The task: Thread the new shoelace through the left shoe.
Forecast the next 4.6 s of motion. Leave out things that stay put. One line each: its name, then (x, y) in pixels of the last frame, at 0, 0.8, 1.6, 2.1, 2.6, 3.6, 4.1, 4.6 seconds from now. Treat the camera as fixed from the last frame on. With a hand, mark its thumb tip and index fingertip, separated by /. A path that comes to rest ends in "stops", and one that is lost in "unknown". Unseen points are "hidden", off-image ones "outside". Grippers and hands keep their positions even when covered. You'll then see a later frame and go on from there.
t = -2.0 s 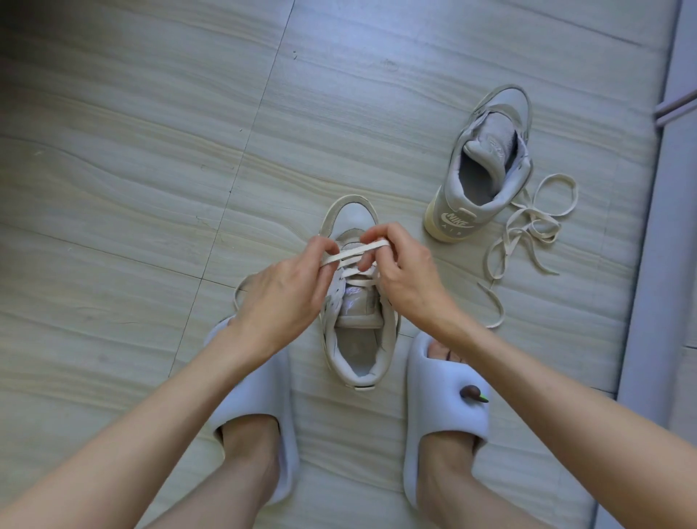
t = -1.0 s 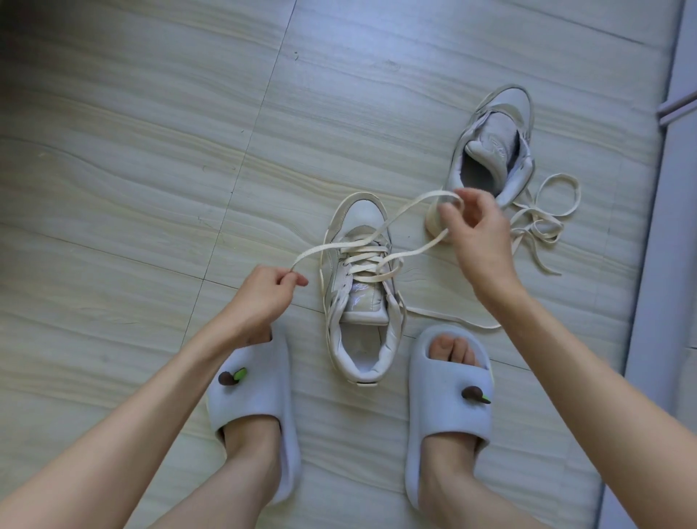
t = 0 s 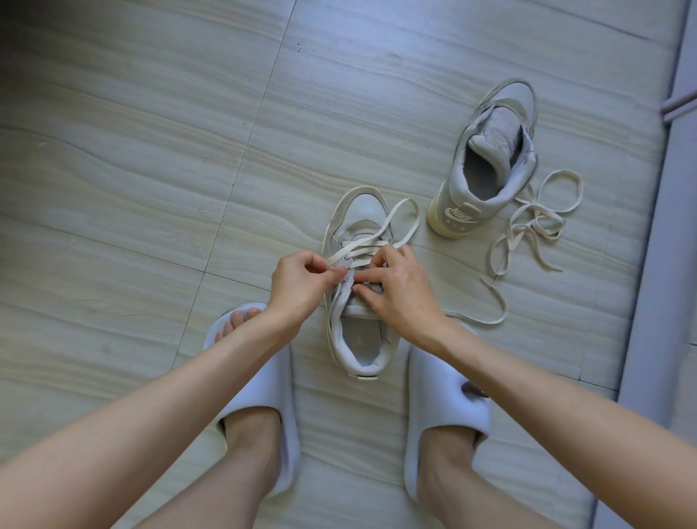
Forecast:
white sneaker (left shoe): (363, 284) (363, 287) (368, 288) (382, 283) (381, 295) (391, 288) (394, 290) (383, 289)
flat white shoelace: (366, 247) (365, 249) (368, 267) (384, 265) (378, 278) (392, 274) (397, 276) (395, 280)
left hand: (346, 268)/(333, 271) (343, 273)/(335, 281) (288, 241)/(291, 252) (290, 245)/(283, 270) (336, 274)/(332, 299) (365, 269)/(364, 279) (380, 293)/(368, 272) (364, 283)/(356, 264)
right hand: (350, 283)/(347, 275) (349, 282)/(348, 276) (411, 278)/(418, 287) (468, 250)/(474, 263) (416, 282)/(416, 288) (458, 272)/(465, 280) (438, 296)/(464, 324) (436, 303)/(462, 313)

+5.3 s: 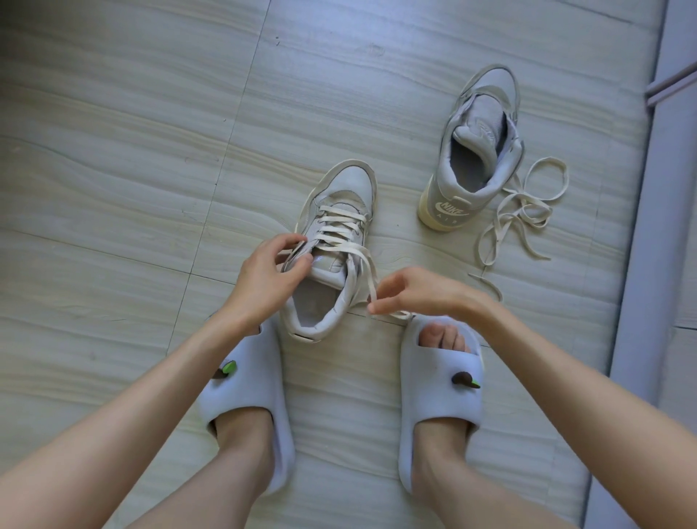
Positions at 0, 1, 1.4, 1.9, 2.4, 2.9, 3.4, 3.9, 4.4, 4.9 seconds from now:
white sneaker (left shoe): (330, 252) (330, 252) (330, 251) (331, 245) (331, 245) (331, 245) (330, 251) (329, 251) (327, 249) (309, 240)
flat white shoelace: (345, 240) (342, 242) (345, 240) (360, 233) (354, 208) (338, 212) (345, 218) (344, 219) (341, 227) (332, 233)
left hand: (307, 253)/(310, 237) (320, 266)/(330, 264) (323, 269)/(330, 265) (392, 253)/(413, 251) (307, 184)/(320, 165) (274, 165)/(301, 154) (330, 235)/(336, 232) (348, 248)/(347, 239) (318, 235)/(320, 238) (256, 201)/(254, 201)
right hand: (367, 309)/(371, 310) (379, 256)/(375, 259) (375, 240)/(379, 265) (441, 247)/(421, 260) (419, 272)/(411, 285) (426, 286)/(419, 294) (379, 241)/(392, 252) (363, 242)/(377, 255) (382, 238)/(389, 258) (443, 223)/(447, 243)

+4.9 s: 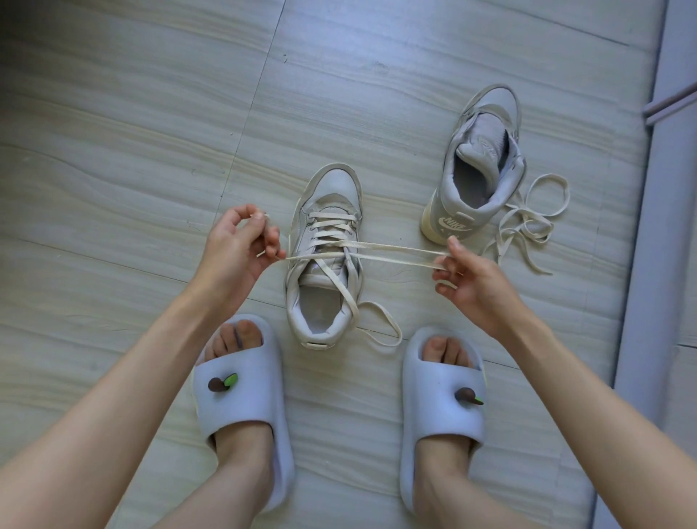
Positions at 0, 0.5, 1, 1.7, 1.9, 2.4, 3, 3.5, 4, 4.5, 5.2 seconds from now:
white sneaker (left shoe): (326, 257) (326, 257) (326, 257) (326, 257) (326, 257) (337, 257) (342, 257) stops
flat white shoelace: (337, 248) (333, 249) (334, 251) (317, 245) (316, 247) (346, 252) (345, 250) (344, 251) (343, 250) (331, 235) (351, 238)
left hand: (262, 214)/(260, 215) (267, 232)/(270, 229) (284, 260)/(274, 265) (259, 201)/(278, 225) (257, 210)/(265, 234) (254, 257)/(246, 287) (334, 259)/(308, 268) (312, 246)/(312, 271) (281, 241)/(284, 271) (287, 242)/(290, 249) (259, 270)/(269, 286)
right hand: (446, 238)/(450, 258) (399, 251)/(392, 271) (410, 254)/(405, 266) (348, 260)/(369, 258) (330, 274)/(348, 270) (377, 271)/(385, 277) (365, 275)/(397, 303) (395, 263)/(390, 289) (409, 256)/(418, 251) (354, 220)/(338, 217) (424, 196)/(419, 191)

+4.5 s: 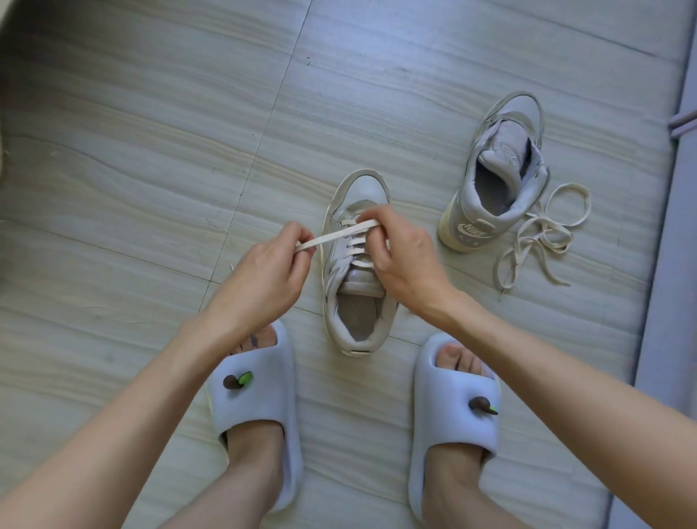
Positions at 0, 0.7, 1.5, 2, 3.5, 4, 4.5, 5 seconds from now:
white sneaker (left shoe): (359, 264) (359, 264) (360, 264) (359, 264) (362, 268) (363, 271) (363, 274) (369, 275)
flat white shoelace: (352, 238) (370, 241) (360, 229) (362, 228) (371, 250) (370, 263) stops
left hand: (308, 243)/(311, 250) (276, 270)/(285, 286) (315, 259)/(316, 250) (330, 256)/(328, 248) (332, 285)/(340, 262) (328, 287)/(332, 252) (331, 289)/(346, 261) (342, 295)/(353, 263)
right hand: (375, 223)/(359, 219) (446, 202)/(441, 197) (361, 260)/(362, 260) (341, 267)/(342, 261) (418, 257)/(417, 262) (519, 264)/(517, 268) (434, 289)/(437, 315) (401, 277)/(410, 301)

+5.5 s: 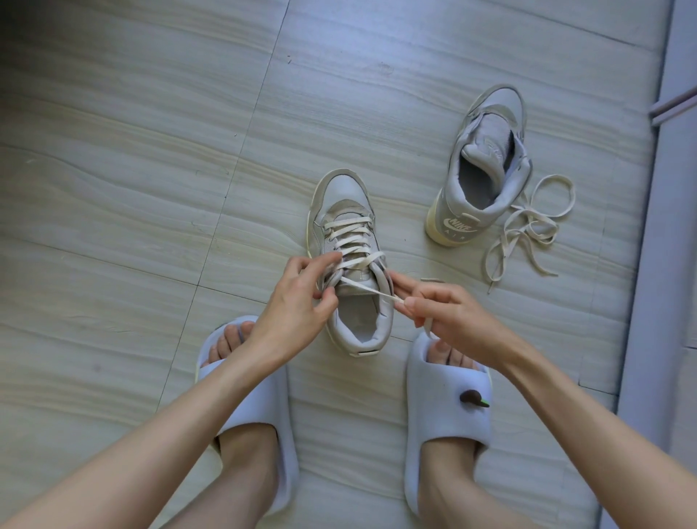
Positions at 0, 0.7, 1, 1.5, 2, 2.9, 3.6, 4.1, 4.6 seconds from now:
flat white shoelace: (355, 256) (357, 256) (360, 258) (378, 251) (380, 215) (362, 228) (363, 234) (363, 235) (363, 253)
left hand: (331, 285)/(341, 250) (336, 289)/(336, 257) (337, 290)/(339, 258) (372, 282)/(413, 269) (366, 225)/(348, 182) (403, 262)/(367, 279) (383, 269)/(374, 283) (370, 271)/(375, 272) (345, 269)/(345, 273)
right hand: (400, 309)/(418, 326) (390, 266)/(381, 260) (424, 273)/(419, 291) (475, 252)/(454, 268) (445, 268)/(434, 283) (419, 241)/(427, 269) (395, 268)/(393, 275) (390, 272)/(387, 283) (417, 254)/(407, 260)

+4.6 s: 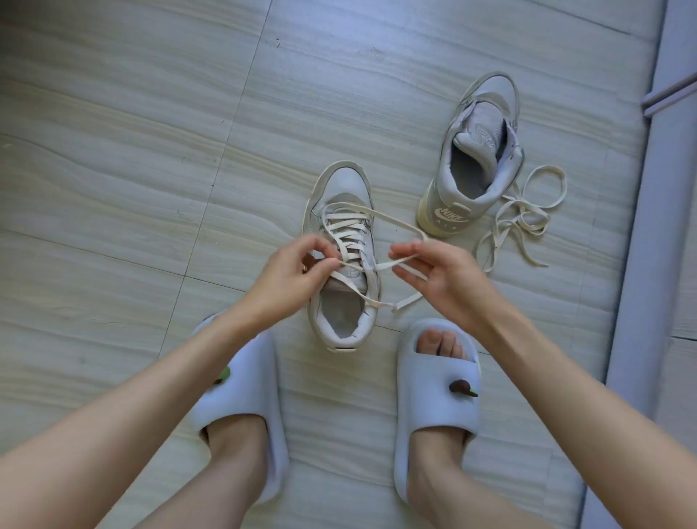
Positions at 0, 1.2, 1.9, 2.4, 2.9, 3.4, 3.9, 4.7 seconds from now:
white sneaker (left shoe): (342, 257) (328, 268) (316, 253) (318, 251) (322, 249) (327, 252) (330, 259) (333, 262)
flat white shoelace: (353, 243) (333, 265) (320, 249) (321, 244) (325, 245) (327, 248) (329, 247) (320, 217)
left hand: (335, 259)/(335, 263) (272, 253)/(269, 259) (201, 204)/(211, 228) (292, 256)/(273, 281) (293, 258)/(279, 288) (288, 253)/(289, 277) (248, 209)/(248, 235) (334, 252)/(316, 215)
right hand: (407, 244)/(397, 250) (379, 275)/(368, 293) (347, 262)/(341, 271) (333, 271)/(348, 279) (337, 266)/(354, 281) (370, 256)/(387, 287) (392, 238)/(416, 265) (343, 246)/(338, 250)

